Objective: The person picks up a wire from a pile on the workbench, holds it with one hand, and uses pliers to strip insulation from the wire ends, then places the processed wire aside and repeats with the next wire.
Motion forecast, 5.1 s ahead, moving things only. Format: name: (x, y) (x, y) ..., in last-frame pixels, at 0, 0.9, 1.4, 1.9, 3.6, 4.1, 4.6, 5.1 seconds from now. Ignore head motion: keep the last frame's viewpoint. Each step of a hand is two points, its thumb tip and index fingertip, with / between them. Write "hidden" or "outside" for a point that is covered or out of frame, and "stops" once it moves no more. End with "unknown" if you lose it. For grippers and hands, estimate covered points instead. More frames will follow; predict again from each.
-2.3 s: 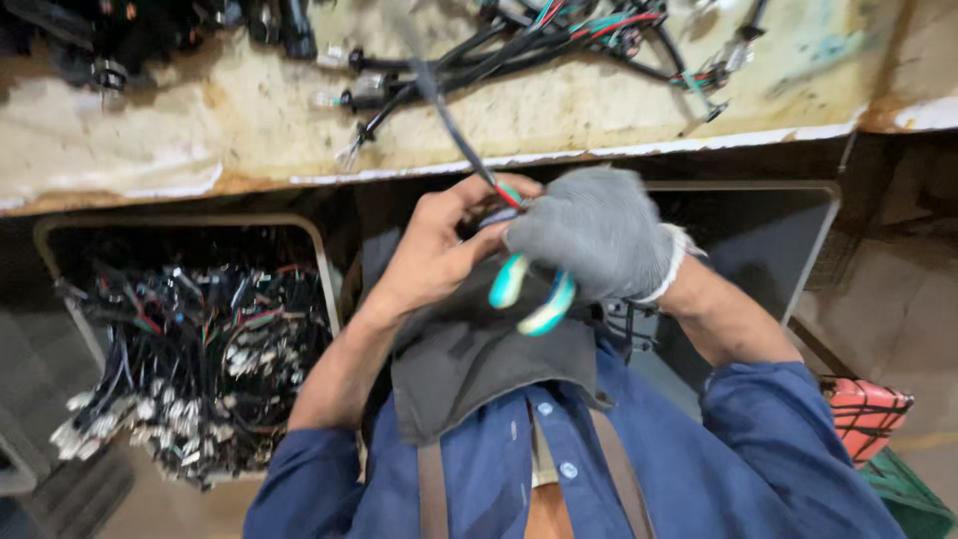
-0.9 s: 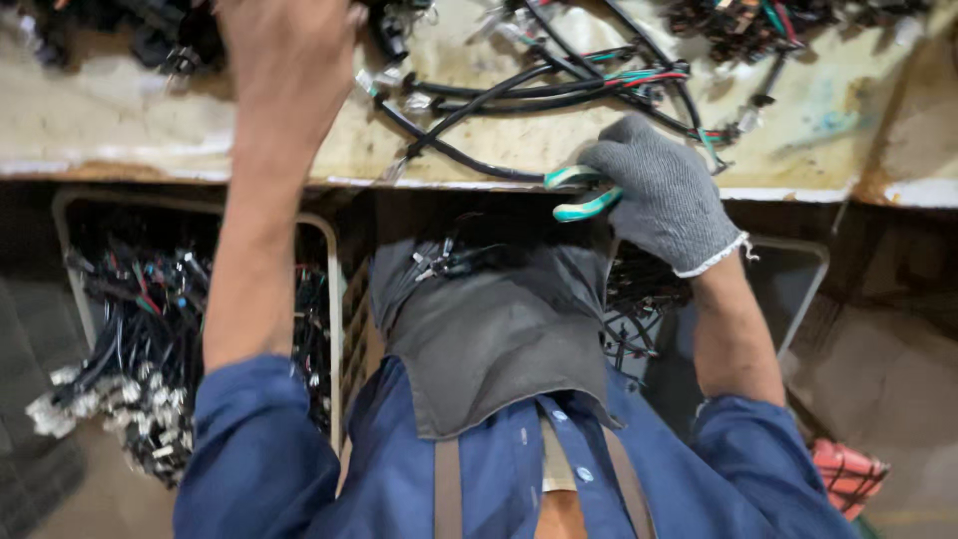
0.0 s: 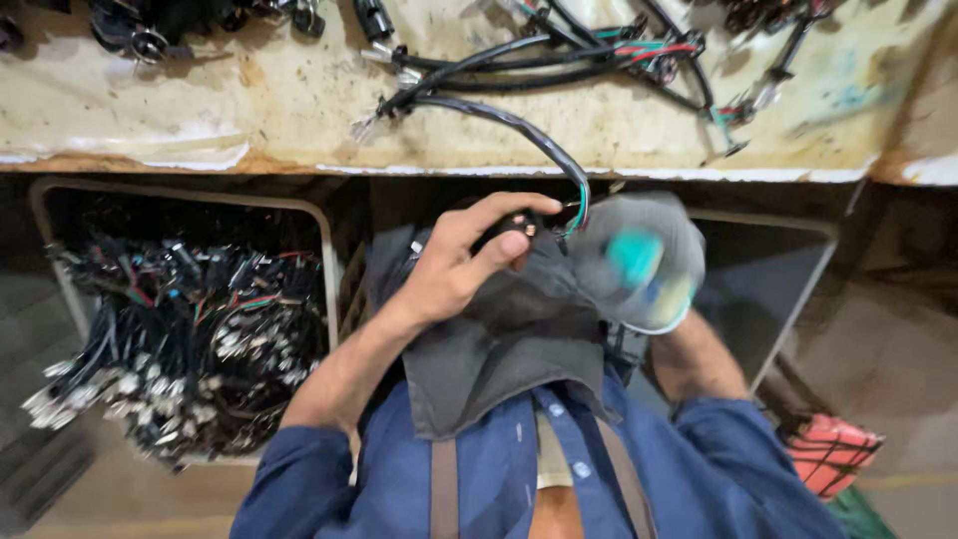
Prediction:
teal-handled pliers: (644, 269) (648, 116) (683, 56) (601, 140) (756, 214) (613, 65) (561, 147) (597, 132)
black sleeved wire: (512, 123) (460, 151) (508, 189) (544, 217) hidden hidden hidden hidden
black sleeved wire: (516, 84) (516, 84) (535, 72) (503, 126) (428, 192) (552, 234) (552, 234) hidden
black sleeved wire: (501, 66) (501, 66) (501, 66) (501, 66) (501, 66) (493, 56) (493, 114) (508, 82)
black ignition switch: (512, 229) (473, 274) (459, 252) (448, 236) hidden hidden hidden hidden
black ignition switch: hidden hidden hidden hidden (518, 262) (496, 250) (469, 237) hidden
black ignition switch: hidden hidden hidden hidden hidden hidden (431, 112) (909, 111)
left hand: (516, 244)/(542, 217) (550, 303)/(554, 236) (501, 238)/(517, 202) outside (531, 283)/(542, 241) (467, 203)/(462, 185) (441, 126)/(405, 88) (818, 156)/(935, 83)
right hand: (567, 226)/(572, 206) (566, 124)/(567, 104) (707, 55)/(712, 17) (618, 161)/(629, 133) (604, 213)/(604, 198) (652, 47)/outside (582, 155)/(606, 111) (596, 167)/(630, 125)

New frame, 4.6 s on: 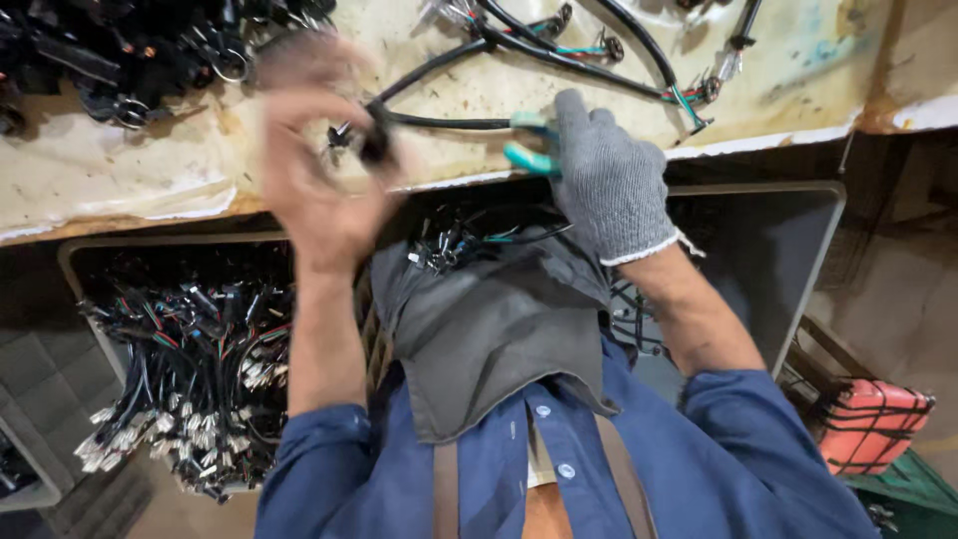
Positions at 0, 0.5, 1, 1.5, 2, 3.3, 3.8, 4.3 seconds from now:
teal-handled pliers: (534, 145) (565, 126) (583, 115) (588, 190) (684, 153) (564, 131) (574, 141) (577, 156)
black sleeved wire: (464, 123) (472, 91) (483, 94) (415, 145) (414, 165) (544, 244) stops
black sleeved wire: (516, 24) (516, 24) (516, 24) (516, 24) hidden (495, 58) (525, 56) (550, 38)
black ignition switch: (371, 139) (856, 63) outside stops
black ignition switch: hidden hidden hidden (499, 228) (494, 244) (449, 270) stops
left hand: (404, 145)/(361, 116) (790, 118)/(892, 28) unknown
right hand: (557, 150)/(572, 103) (570, 160)/(597, 114) (574, 119)/(594, 106) (533, 223)/(534, 191) (531, 183)/(549, 139) (582, 125)/(590, 103) (572, 123)/(593, 107) (573, 146)/(609, 118)

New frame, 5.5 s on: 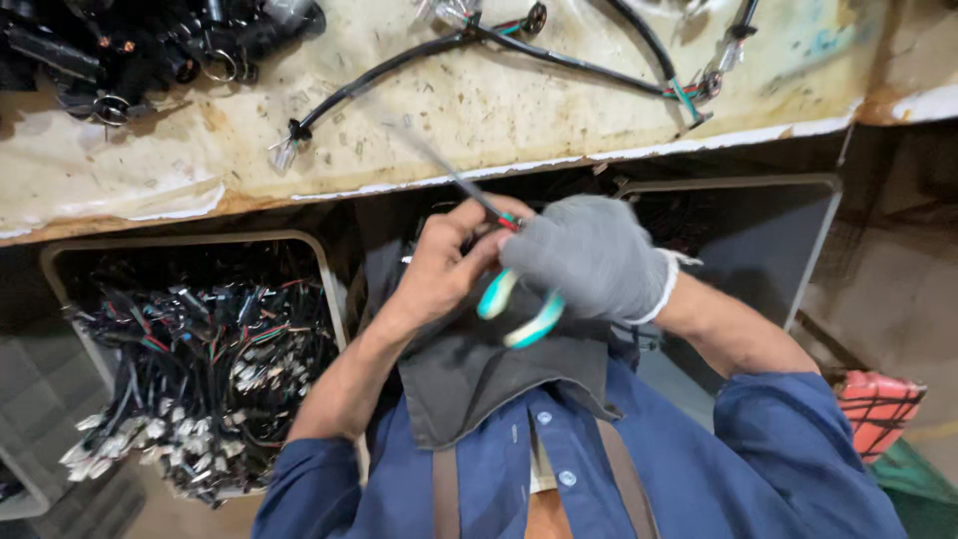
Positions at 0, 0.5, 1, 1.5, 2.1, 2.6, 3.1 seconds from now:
teal-handled pliers: (521, 299) (689, 310) (667, 149) (606, 131) (601, 193) (598, 233) (745, 189)
black sleeved wire: (449, 172) (389, 236) (468, 229) (537, 223) hidden hidden hidden
black sleeved wire: (647, 33) (647, 33) (646, 11) (639, 13) (558, 95) (581, 102) (606, 112)
black ignition switch: (482, 240) (479, 271) (465, 257) (451, 244) hidden hidden hidden
black ignition switch: hidden hidden hidden hidden (502, 237) (517, 245) (530, 272)
left hand: (510, 241)/(523, 222) (510, 270)/(519, 242) (472, 214)/(472, 188) outside (528, 247)/(524, 199) (533, 256)/(530, 206) (546, 289)/(549, 243)
right hand: (517, 267)/(523, 249) (537, 268)/(547, 232) (638, 152)/(685, 114) (609, 119)/(629, 92) (534, 236)/(546, 215) (549, 231)/(560, 219) (587, 209)/(597, 198)

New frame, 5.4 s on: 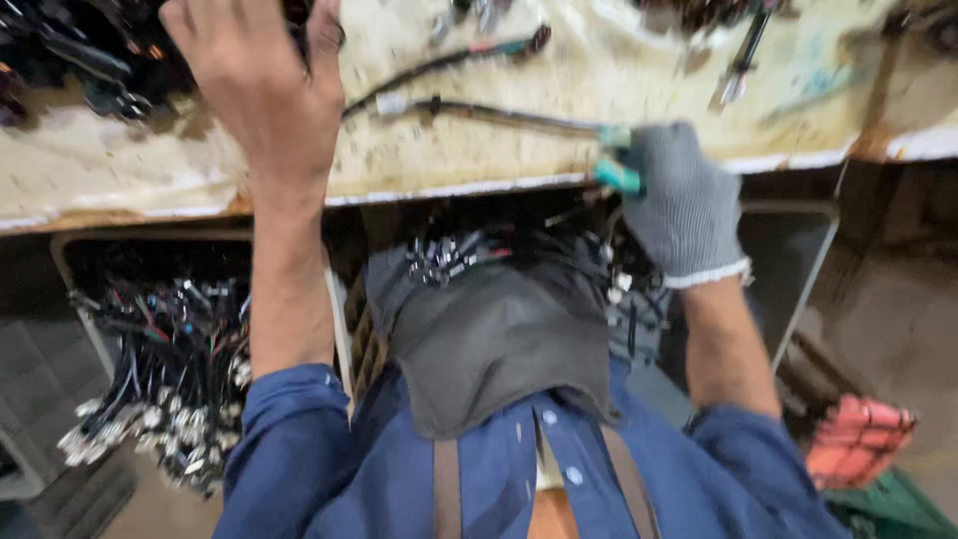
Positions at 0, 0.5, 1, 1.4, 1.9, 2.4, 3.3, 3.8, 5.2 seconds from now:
teal-handled pliers: (618, 160) (554, 316) (737, 266) (727, 168) (746, 174) (557, 197) (544, 298) (582, 208) (590, 139)
black sleeved wire: (516, 118) (459, 130) (425, 172) (419, 183) (422, 177) hidden hidden hidden hidden
black sleeved wire: (419, 70) (419, 70) (419, 70) (419, 70) (419, 70) (417, 116) (476, 144) (427, 202) hidden
black ignition switch: hidden (505, 248) (505, 272) (485, 292) (505, 275) hidden hidden hidden hidden
left hand: outside (525, 260)/(539, 231) (519, 289)/(517, 261) (502, 305)/(537, 265) (533, 290)/(512, 184) (323, 86)/(269, 26) (527, 259)/(538, 217) (524, 253)/(518, 215) (363, 23)/outside
right hand: (612, 164)/(632, 150) (564, 274)/(555, 257) (601, 243)/(602, 214) (586, 227)/(584, 199) (570, 194)/(569, 166) (575, 166)/(564, 144) (553, 263)/(562, 256) (533, 236)/(560, 209) (598, 142)/(625, 120)

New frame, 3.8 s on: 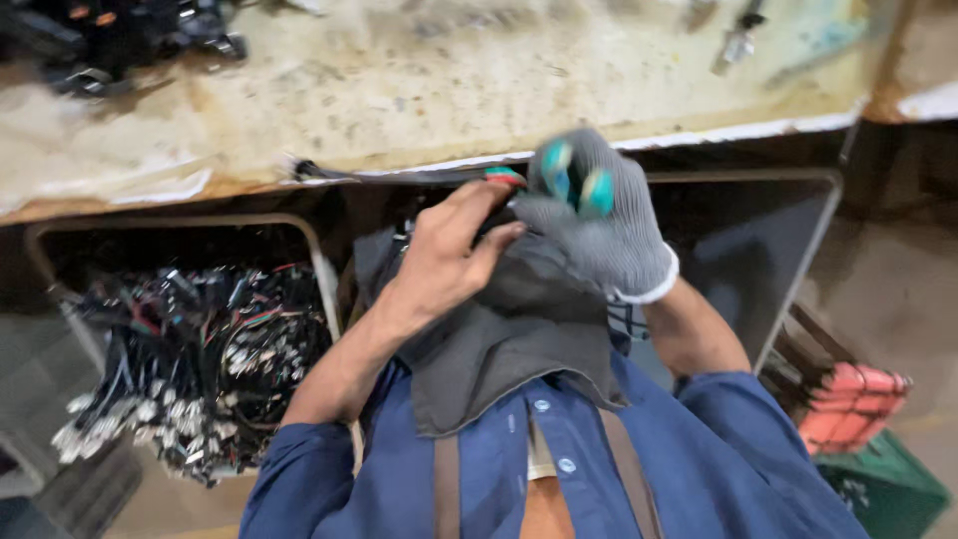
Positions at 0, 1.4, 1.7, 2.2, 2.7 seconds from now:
teal-handled pliers: (576, 180) (584, 105) (679, 119) (616, 201) (581, 225)
black sleeved wire: hidden outside (564, 24) (529, 66) (521, 59)
black ignition switch: hidden hidden (446, 132) (494, 203) (490, 215)
left hand: (516, 230)/(509, 189) outside (459, 156)/(465, 104) (516, 215)/(507, 173) (520, 227)/(515, 178)
right hand: (526, 211)/(553, 182) (593, 108)/(622, 82) (596, 147)/(608, 138) (557, 187)/(564, 179) (547, 213)/(555, 199)

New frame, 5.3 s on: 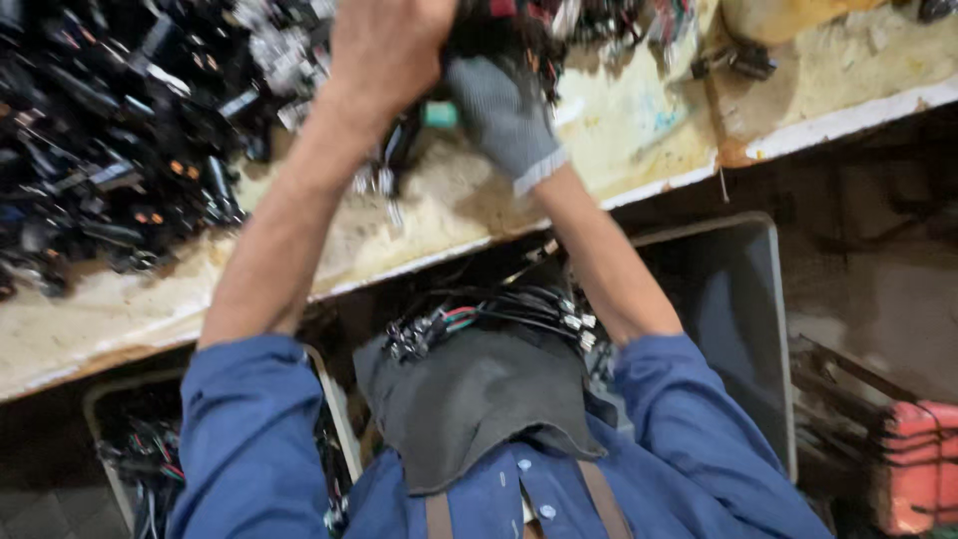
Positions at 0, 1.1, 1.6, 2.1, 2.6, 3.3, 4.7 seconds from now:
teal-handled pliers: (442, 114) (518, 92) (460, 188) (637, 195) (503, 256) (501, 210) (667, 266)
black sleeved wire: hidden hidden hidden (455, 168) (443, 228) (434, 240) (365, 288)
bundle of black wires: (457, 37) (442, 59) (433, 159) stops
black ignition switch: hidden hidden hidden hidden (300, 256) (413, 319) (449, 327)
right hand: (458, 109)/(439, 92) (544, 87)/(546, 59) (431, 197)/(441, 157) (581, 190)/(589, 172) (518, 251)/(516, 227) (524, 216)/(505, 185) (515, 303)/(512, 285)

